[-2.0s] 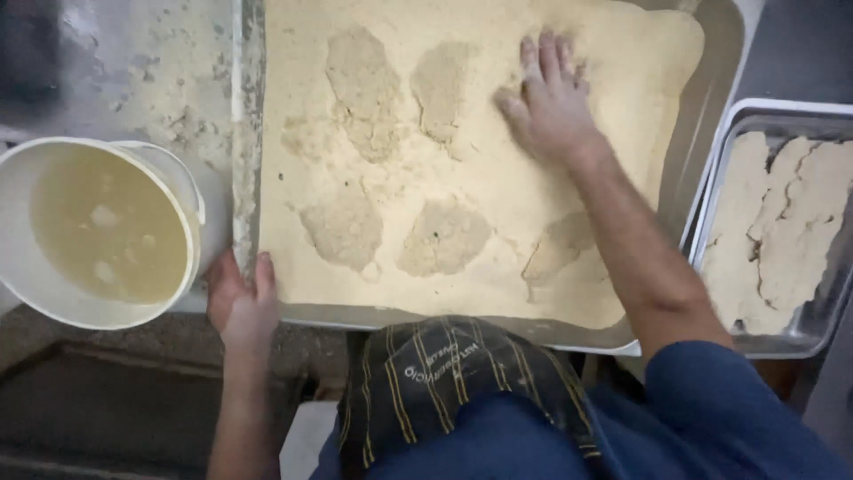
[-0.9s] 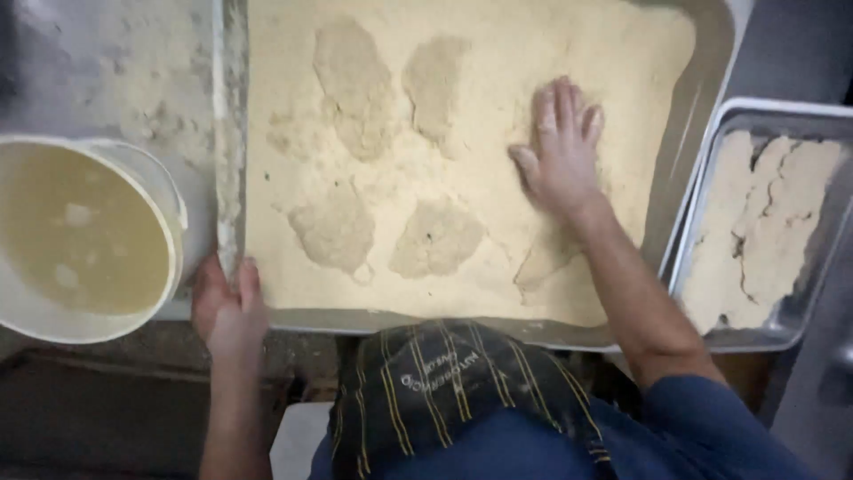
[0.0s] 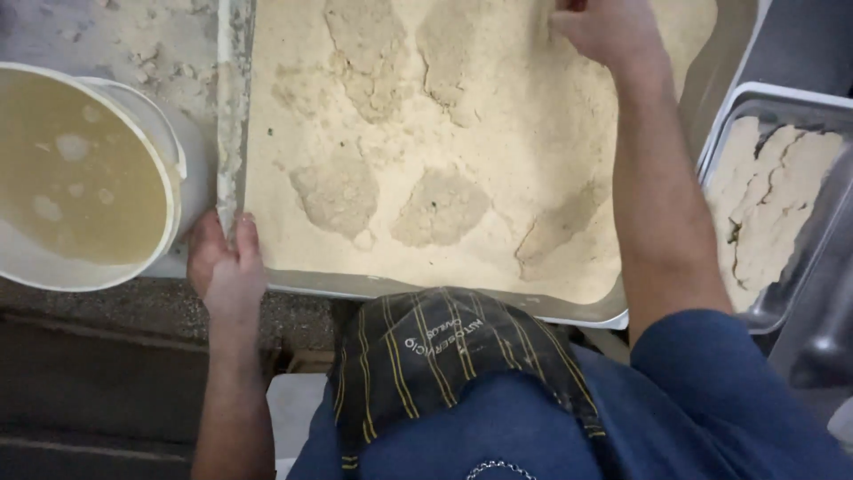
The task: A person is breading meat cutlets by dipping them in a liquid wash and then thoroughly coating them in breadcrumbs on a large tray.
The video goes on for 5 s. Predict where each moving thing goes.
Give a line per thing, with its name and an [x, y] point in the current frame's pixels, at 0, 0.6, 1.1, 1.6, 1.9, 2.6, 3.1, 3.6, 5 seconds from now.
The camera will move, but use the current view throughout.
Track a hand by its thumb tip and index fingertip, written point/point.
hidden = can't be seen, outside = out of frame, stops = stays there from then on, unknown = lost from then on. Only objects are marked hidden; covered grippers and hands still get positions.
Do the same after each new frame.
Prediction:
breaded meat cutlet: [557, 53] [569, 117] [618, 97] [734, 176] [799, 222] [751, 219] stops
left hand: [243, 217]/[227, 211] [246, 219]/[230, 215] [250, 221]/[214, 205] [262, 226]/[210, 213] [256, 223]/[222, 238] [245, 215]/[214, 204] [245, 219]/[232, 216] [254, 217]/[237, 212] [256, 226]/[233, 221]
right hand: [573, 25]/[575, 23] [577, 125]/[574, 105] [640, 107]/[639, 84] unknown

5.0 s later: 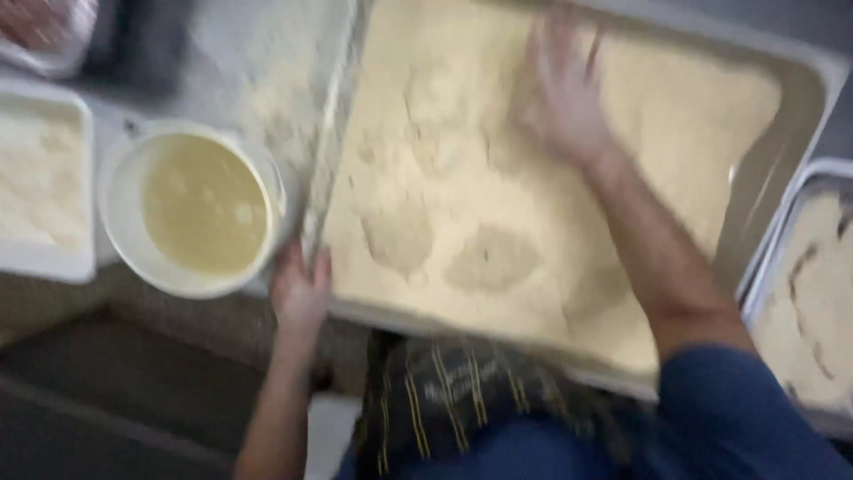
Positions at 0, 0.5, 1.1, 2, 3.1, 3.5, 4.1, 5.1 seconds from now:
breaded meat cutlet: [517, 123] [504, 131] [523, 126] [526, 160] [522, 133] [517, 128] [529, 138] [514, 144]
right hand: [519, 114]/[541, 45] [453, 113]/[468, 36] [505, 144]/[530, 80] [565, 154]/[555, 154] [476, 147]/[497, 86] [464, 141]/[494, 83] [581, 150]/[619, 87] [454, 164]/[476, 105]

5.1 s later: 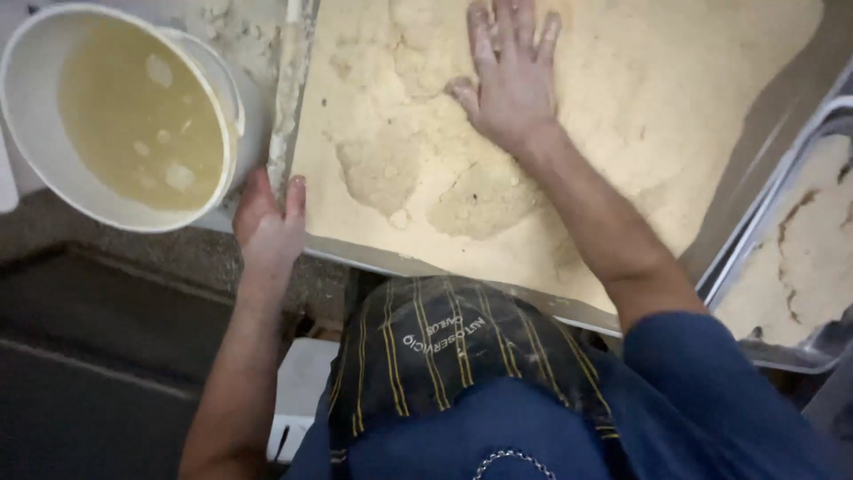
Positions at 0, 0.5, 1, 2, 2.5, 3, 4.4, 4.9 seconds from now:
breaded meat cutlet: [514, 60] [551, 69] [551, 69] [678, 96] [790, 164] outside [829, 217] hidden
left hand: [295, 180]/[275, 169] [293, 182]/[276, 180] [294, 173]/[279, 165] [323, 179]/[287, 154] [318, 173]/[273, 148] [302, 187]/[261, 176] [285, 184]/[264, 169] [291, 190]/[266, 164]
right hand: [446, 80]/[475, 6] [553, 67]/outside [577, 69]/[625, 7] [731, 130]/[738, 143] unknown

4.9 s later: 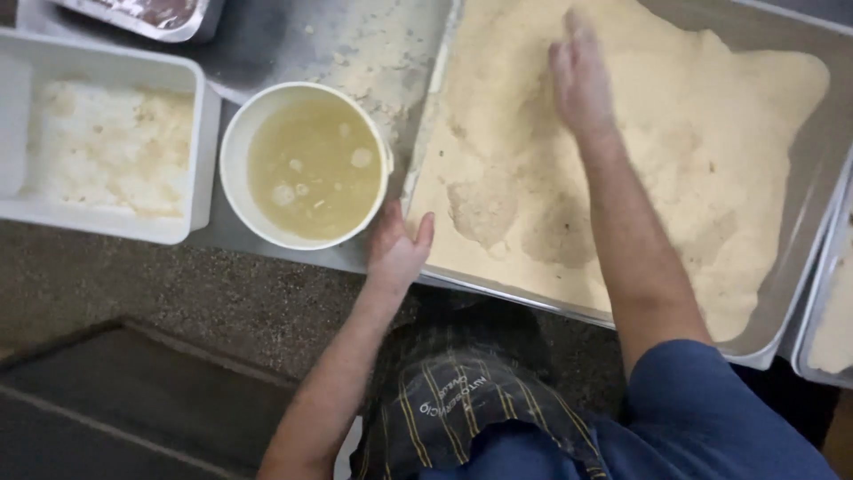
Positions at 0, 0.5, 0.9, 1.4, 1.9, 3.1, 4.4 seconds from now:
large breaded meat cutlet: [490, 93] [490, 93] [508, 95] [520, 98] [515, 102] [536, 88] [610, 71]
left hand: [428, 216]/[400, 200] [434, 218]/[402, 202] [426, 224]/[396, 206] [428, 217]/[403, 204] [418, 231]/[398, 225] [410, 219]/[395, 213] [407, 214]/[401, 225]

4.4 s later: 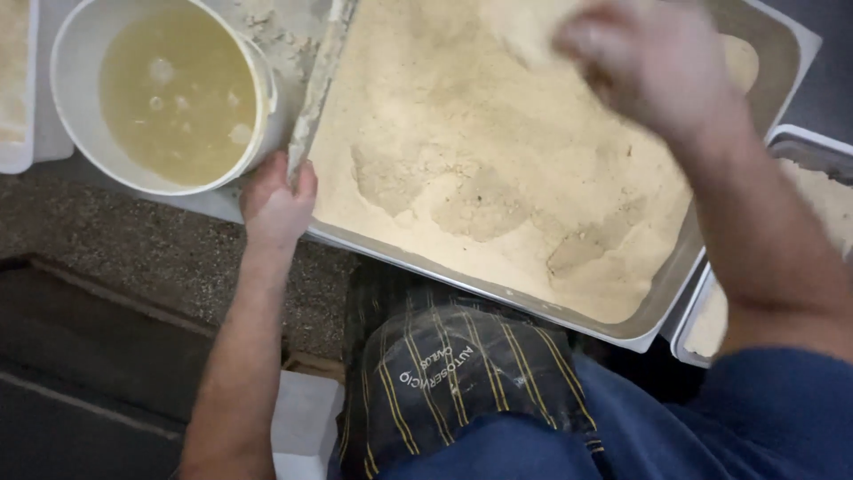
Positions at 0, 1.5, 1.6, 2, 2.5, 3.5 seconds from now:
large breaded meat cutlet: [522, 27] [520, 73] [524, 95] [556, 91] [546, 94] [546, 94]
left hand: [302, 165]/[296, 176] [306, 166]/[288, 156] [304, 164]/[290, 163] stops
right hand: [595, 46]/[558, 42] [466, 70]/[481, 14] unknown

